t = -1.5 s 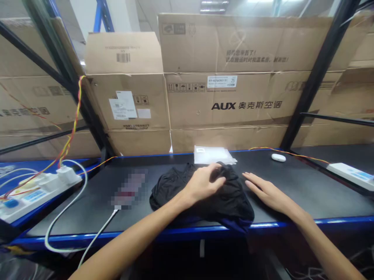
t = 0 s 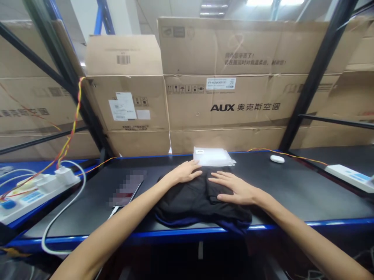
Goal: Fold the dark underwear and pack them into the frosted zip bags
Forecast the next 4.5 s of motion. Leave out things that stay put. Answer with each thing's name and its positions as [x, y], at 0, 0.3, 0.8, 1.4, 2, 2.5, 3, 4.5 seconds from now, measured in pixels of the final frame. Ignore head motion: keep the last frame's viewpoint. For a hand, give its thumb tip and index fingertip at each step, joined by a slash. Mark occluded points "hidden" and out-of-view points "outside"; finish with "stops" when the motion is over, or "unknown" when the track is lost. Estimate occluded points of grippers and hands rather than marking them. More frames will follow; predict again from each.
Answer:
black underwear: [220, 187] [220, 187] [220, 187] [219, 187] [221, 179] [204, 187] hidden [203, 170]
frosted zip bag: [211, 156] [211, 157] [199, 164] [197, 166] [194, 166] [199, 166] [198, 166] [200, 169]
left hand: [202, 173]/[202, 168] [201, 173]/[201, 165] [186, 178]/[195, 175] [190, 176]/[189, 179] [190, 177]/[190, 173] [190, 179]/[197, 174] [191, 179]/[193, 179] [187, 182]/[193, 182]
right hand: [219, 199]/[209, 180] [219, 200]/[209, 180] [222, 202]/[208, 180] [224, 195]/[209, 182] [222, 185]/[212, 175] [212, 201]/[196, 187] unknown

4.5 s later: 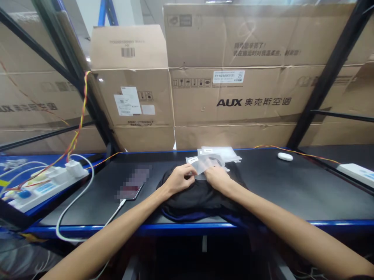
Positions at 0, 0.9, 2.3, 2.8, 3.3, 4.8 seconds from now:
black underwear: [208, 166] [206, 169] [207, 166] [208, 163] [208, 163] [185, 157]
frosted zip bag: [206, 164] [205, 166] [204, 166] [203, 163] [204, 163] [182, 157]
left hand: [192, 177]/[198, 178] [187, 172]/[193, 172] [202, 171]/[204, 171] [218, 177]/[215, 175] [215, 178]/[214, 177] [178, 165]/[182, 160]
right hand: [207, 171]/[198, 167] [226, 179]/[218, 176] [223, 179]/[218, 179] [223, 174]/[216, 174] [224, 177]/[217, 175] [220, 181]/[215, 178]

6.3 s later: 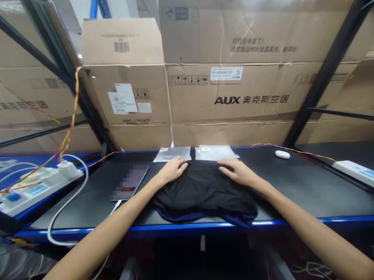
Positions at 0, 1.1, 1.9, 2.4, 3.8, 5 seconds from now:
black underwear: [203, 187] [205, 180] [207, 187] [209, 179] [210, 181] [216, 179]
left hand: [188, 164]/[189, 162] [185, 161]/[190, 159] [178, 210]/[179, 198] [180, 177]/[182, 175] [200, 175]/[204, 170] [201, 170]/[198, 171]
right hand: [221, 168]/[216, 164] [234, 168]/[229, 170] [246, 218]/[233, 199] [238, 180]/[238, 181] [223, 184]/[219, 176] [245, 181]/[238, 170]

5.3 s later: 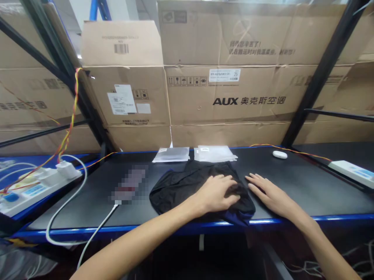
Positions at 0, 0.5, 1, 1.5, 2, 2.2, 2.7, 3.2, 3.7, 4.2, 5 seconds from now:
black underwear: [225, 179] [222, 182] [222, 182] [222, 182] [222, 182] [223, 183] [224, 181] [224, 182] [224, 174] [205, 182] [203, 179]
frosted zip bag: [214, 153] [214, 153] [214, 153] [215, 153] [208, 156] [198, 160] [194, 160] [195, 160] [195, 161] [201, 161] [197, 159]
left hand: [241, 197]/[240, 185] [203, 187]/[204, 172] [191, 185]/[193, 173] [208, 171]/[209, 163] [197, 168]/[203, 163] [189, 175]/[198, 171] [190, 172]/[189, 177] [188, 171]/[191, 172] [189, 172]/[194, 168] [192, 173]/[198, 170] [189, 173]/[192, 173]
right hand: [249, 187]/[244, 179] [235, 180]/[226, 169] [223, 198]/[212, 180] [222, 198]/[212, 180] [226, 203]/[212, 179] [230, 196]/[213, 179] [229, 189]/[216, 180] [229, 190]/[216, 179] [228, 179]/[220, 173] [212, 196]/[197, 182] [208, 186]/[195, 175]

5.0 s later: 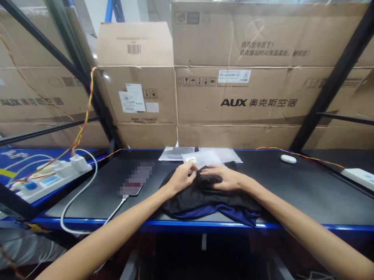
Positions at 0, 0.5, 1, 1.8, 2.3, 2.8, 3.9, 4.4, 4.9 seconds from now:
black underwear: [209, 178] [204, 170] [206, 175] [204, 169] [206, 164] [207, 161] [205, 164] [204, 164] [207, 163]
left hand: [194, 172]/[197, 172] [194, 172]/[197, 170] [192, 168]/[194, 168] [191, 167]/[194, 167] [193, 169]/[196, 169] [192, 169]/[195, 168] [188, 168]/[191, 169] [185, 169]/[189, 167] [208, 172]/[210, 174]
right hand: [213, 186]/[200, 174] [206, 171]/[203, 170] [206, 186]/[198, 168] [200, 179]/[197, 166] unknown

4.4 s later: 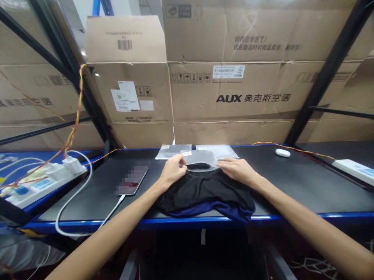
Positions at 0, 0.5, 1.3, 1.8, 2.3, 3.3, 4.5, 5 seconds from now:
black underwear: [200, 162] [204, 160] [203, 158] [207, 161] [208, 161] [180, 147] stops
frosted zip bag: [200, 159] [201, 160] [200, 158] [204, 161] [206, 161] [176, 148] stops
left hand: [182, 167]/[186, 165] [205, 169]/[207, 171] [210, 170]/[208, 172] [180, 169]/[181, 170] [195, 168]/[205, 157] [177, 156]/[182, 147] [188, 160]/[192, 158] [186, 165]/[191, 165]
right hand: [223, 167]/[216, 167] [223, 169]/[219, 169] [223, 169]/[221, 172] [229, 167]/[231, 174] [228, 167]/[226, 171] [219, 175]/[214, 171] [222, 162]/[221, 162] [230, 169]/[224, 169]

